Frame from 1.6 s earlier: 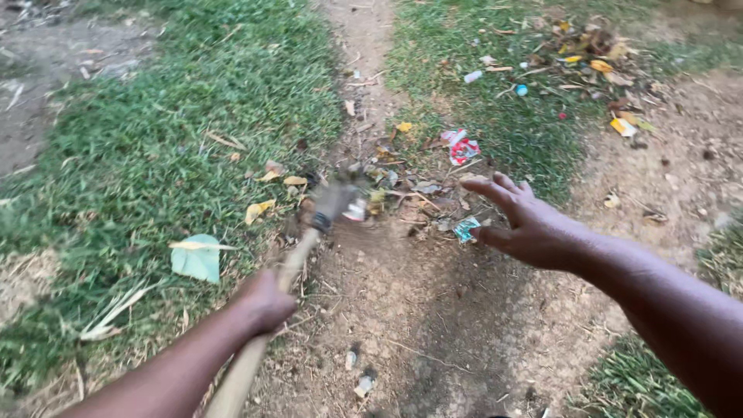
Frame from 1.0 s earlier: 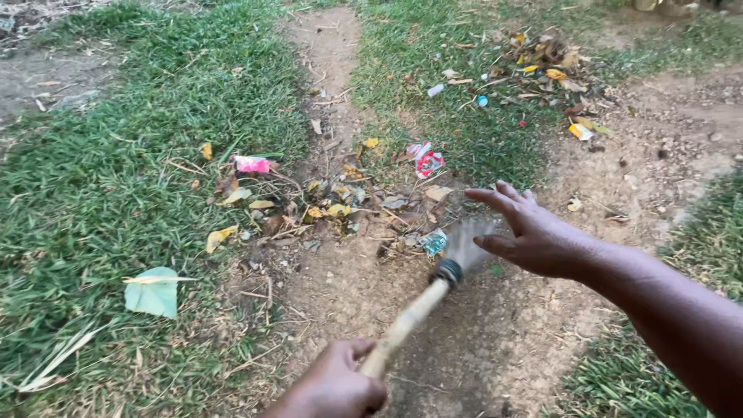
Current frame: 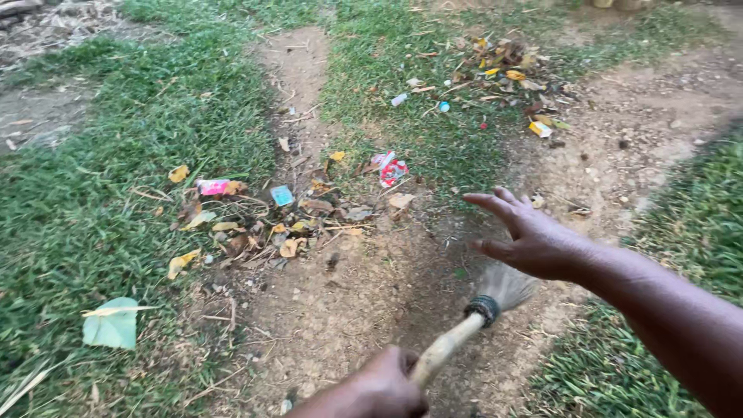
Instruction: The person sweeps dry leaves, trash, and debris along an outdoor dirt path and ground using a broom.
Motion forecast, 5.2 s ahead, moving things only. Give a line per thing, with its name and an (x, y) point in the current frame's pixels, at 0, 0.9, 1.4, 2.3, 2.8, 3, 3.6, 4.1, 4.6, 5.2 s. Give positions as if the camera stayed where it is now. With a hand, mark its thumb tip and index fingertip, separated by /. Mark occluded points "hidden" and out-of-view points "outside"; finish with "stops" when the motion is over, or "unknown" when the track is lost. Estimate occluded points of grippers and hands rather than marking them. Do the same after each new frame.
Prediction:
wooden-handled stick broom: (447, 345) (356, 264) (222, 264) (219, 272) (399, 165) (461, 111) (579, 116) (632, 97) (608, 58) (575, 59)
red and white wrapper: (390, 170) (390, 170) (390, 170) (390, 170) (390, 170) (390, 170) (390, 170) (480, 92) (437, 71) (442, 66)
pink wrapper: (214, 187) (214, 187) (218, 185) (265, 179) (215, 152) (215, 152) hidden hidden hidden hidden
small teal sachet: (282, 195) (282, 195) (300, 195) (283, 167) (283, 167) (283, 167) hidden hidden hidden hidden
dry leaves and twigs: (261, 226) (261, 226) (255, 214) (274, 202) (233, 171) (233, 171) hidden hidden hidden hidden
left hand: (418, 402)/(416, 368) (351, 283)/(359, 278) (218, 310)/(211, 299) (221, 339)/(207, 306) (376, 182)/(383, 184) (416, 145)/(431, 162) (497, 163)/(514, 158) (546, 152)/(568, 152) (527, 128)/(541, 126) (507, 127)/(515, 124)
right hand: (472, 249)/(460, 194) (438, 226)/(431, 174) (411, 203)/(402, 156) (402, 203)/(387, 164) (382, 178)/(382, 118) (430, 94)/(454, 59) outside outside outside outside

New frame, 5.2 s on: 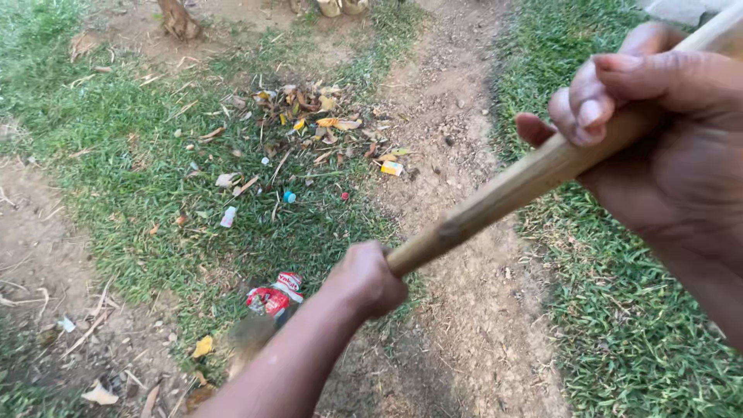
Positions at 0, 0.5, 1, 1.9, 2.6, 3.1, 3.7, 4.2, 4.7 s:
wooden-handled stick broom: (453, 230) (421, 263) (570, 177) (702, 177) (638, 193) (549, 150) (496, 72) (512, 32) (515, 32)
red and white wrapper: (274, 297) (236, 340) hidden hidden hidden hidden hidden hidden hidden
yellow and white carton: (391, 168) (391, 168) (391, 168) (391, 168) (391, 168) (391, 168) (391, 168) (328, 151) (373, 103)
red bottle cap: (345, 195) (345, 195) (345, 195) (345, 195) (345, 195) (345, 195) (339, 175) (333, 155) (358, 125)
left hand: (391, 293)/(389, 274) (368, 319)/(364, 307) (495, 211)/(497, 202) (577, 221)/(562, 212) (520, 248)/(514, 241) (474, 207)/(473, 203) (468, 134)/(476, 128) (462, 97)/(458, 101) (470, 98)/(467, 101)
right hand: (600, 75)/(629, 101) (494, 153)/(516, 165) outside outside outside outside outside outside outside

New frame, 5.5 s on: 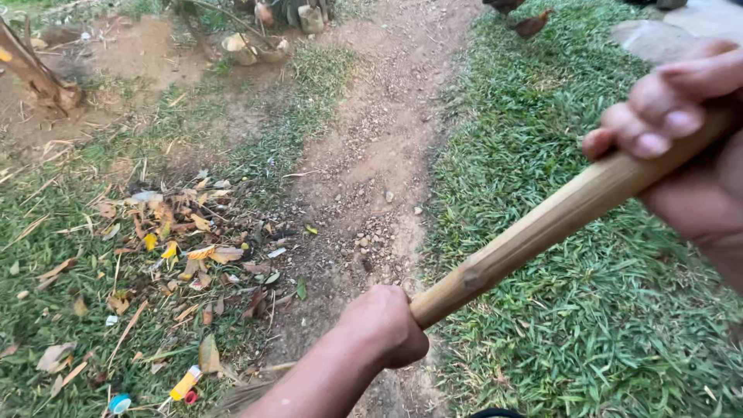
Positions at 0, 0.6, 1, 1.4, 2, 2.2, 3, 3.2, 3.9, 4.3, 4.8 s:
wooden-handled stick broom: (474, 279) (467, 230) (492, 214) (414, 268) (323, 330) (315, 304) (360, 303) (331, 294) (361, 301) (431, 281) (381, 178)
yellow and white carton: (186, 383) (186, 383) (186, 383) (186, 383) (186, 383) outside outside outside stops
red bottle cap: (192, 397) (192, 397) (192, 397) (192, 397) (192, 397) (192, 397) (192, 397) (192, 397) outside outside outside
left hand: (404, 339)/(400, 326) (418, 274)/(428, 260) (425, 269)/(419, 262) (380, 314)/(386, 294) (317, 366)/(326, 342) (296, 366)/(297, 344) (323, 384)/(313, 367) (310, 352)/(317, 327) (333, 370)/(322, 353) (404, 354)/(396, 338) (347, 253)/(341, 244)
right hand: (672, 78)/(706, 114) (550, 147)/(571, 157) (731, 14)/outside (522, 148)/(550, 158) (379, 197)/(399, 215) (401, 118)/(424, 138) (471, 104)/(498, 132) (383, 188)/(409, 210) (455, 85)/(488, 118) (479, 69)/(504, 104) outside/(501, 5)

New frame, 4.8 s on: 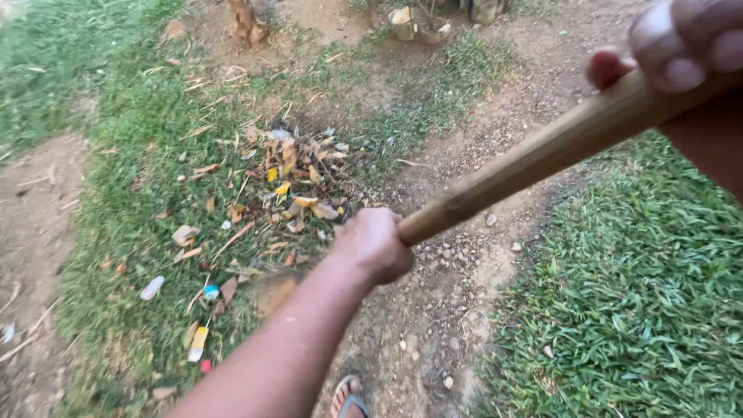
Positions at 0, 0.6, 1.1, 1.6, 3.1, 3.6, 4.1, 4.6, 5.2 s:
wooden-handled stick broom: (453, 209) (373, 206) (330, 190) (301, 194) (458, 70) (437, 81) (396, 45) (315, 73) (252, 128)
blue bottle cap: (211, 291) (211, 291) (211, 291) (211, 291) hidden hidden hidden (181, 213) hidden
pile of yellow and brown leaves: (293, 178) (293, 178) (293, 178) (293, 178) (296, 126) (301, 134) (278, 124) (234, 103) (201, 101)
left hand: (401, 259)/(401, 247) (340, 254)/(347, 246) (323, 241)/(340, 234) (305, 237)/(317, 226) (415, 136)/(417, 134) (409, 146)/(416, 143) (380, 114)/(391, 112) (308, 141)/(317, 141) (246, 189)/(254, 188)
right hand: (663, 35)/(675, 73) (543, 11)/(553, 58) (365, 54)/(360, 74) (329, 68)/(333, 88) outside outside outside outside (288, 2)/(291, 8)

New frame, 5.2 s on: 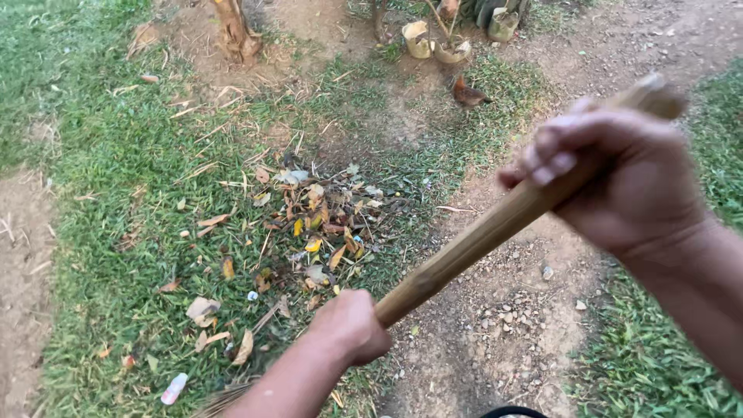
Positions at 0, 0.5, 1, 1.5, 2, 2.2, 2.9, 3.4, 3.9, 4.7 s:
wooden-handled stick broom: (424, 282) (412, 298) (459, 239) (498, 214) (481, 189) (522, 175) (558, 166) (531, 155) (540, 108) (502, 101)
pile of yellow and brown leaves: (319, 221) (319, 221) (311, 234) (330, 198) (359, 162) (379, 140) (391, 138) (391, 104) (348, 61) (377, 67)
left hand: (377, 339)/(374, 323) (386, 342)/(394, 326) (419, 279)/(433, 266) (445, 274)/(441, 263) (436, 249)/(432, 239) (463, 235)/(454, 224) (491, 226)/(489, 219) (476, 206)/(478, 202) (494, 162)/(504, 161) (458, 154)/(468, 151)
right hand: (564, 129)/(582, 147) (503, 184)/(518, 189) (627, 92)/(639, 109) (654, 43)/(665, 56) (614, 51)/(626, 58) (717, 5)/(737, 9) outside (684, 24)/(697, 33) outside (551, 6)/(567, 10)

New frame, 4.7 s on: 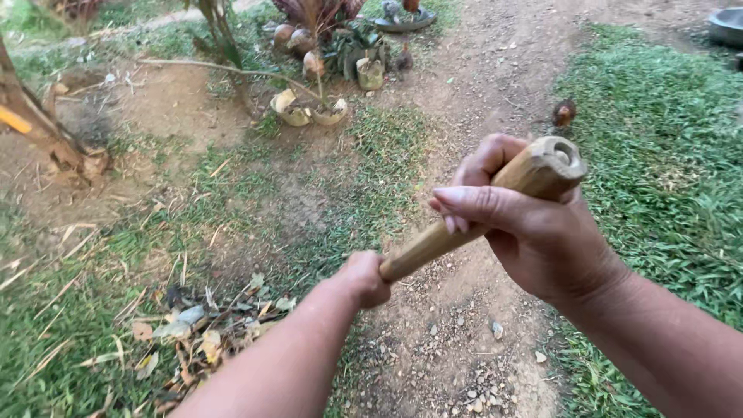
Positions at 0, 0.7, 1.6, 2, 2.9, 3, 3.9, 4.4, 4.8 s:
wooden-handled stick broom: (418, 251) (383, 282) (306, 344) (295, 298) (242, 337) (237, 344) (399, 181) (413, 170) (405, 195)
pile of yellow and brown leaves: (209, 337) (196, 357) (113, 404) outside (89, 390) (98, 382) (186, 252) (242, 211) (238, 230)
left hand: (383, 288)/(395, 272) (365, 326)/(370, 306) (302, 398)/(295, 383) (303, 353)/(303, 336) (255, 386)/(266, 367) (252, 395)/(254, 377) (382, 212)/(381, 206) (394, 213)/(385, 208) (390, 233)/(382, 224)
right hand: (450, 192)/(475, 198) (408, 200)/(420, 214) (336, 196)/(355, 197) (308, 106)/(340, 145) (198, 259)/(221, 262) (200, 247)/(226, 252) (399, 151)/(397, 158) (420, 121)/(423, 132) (401, 167)/(404, 172)

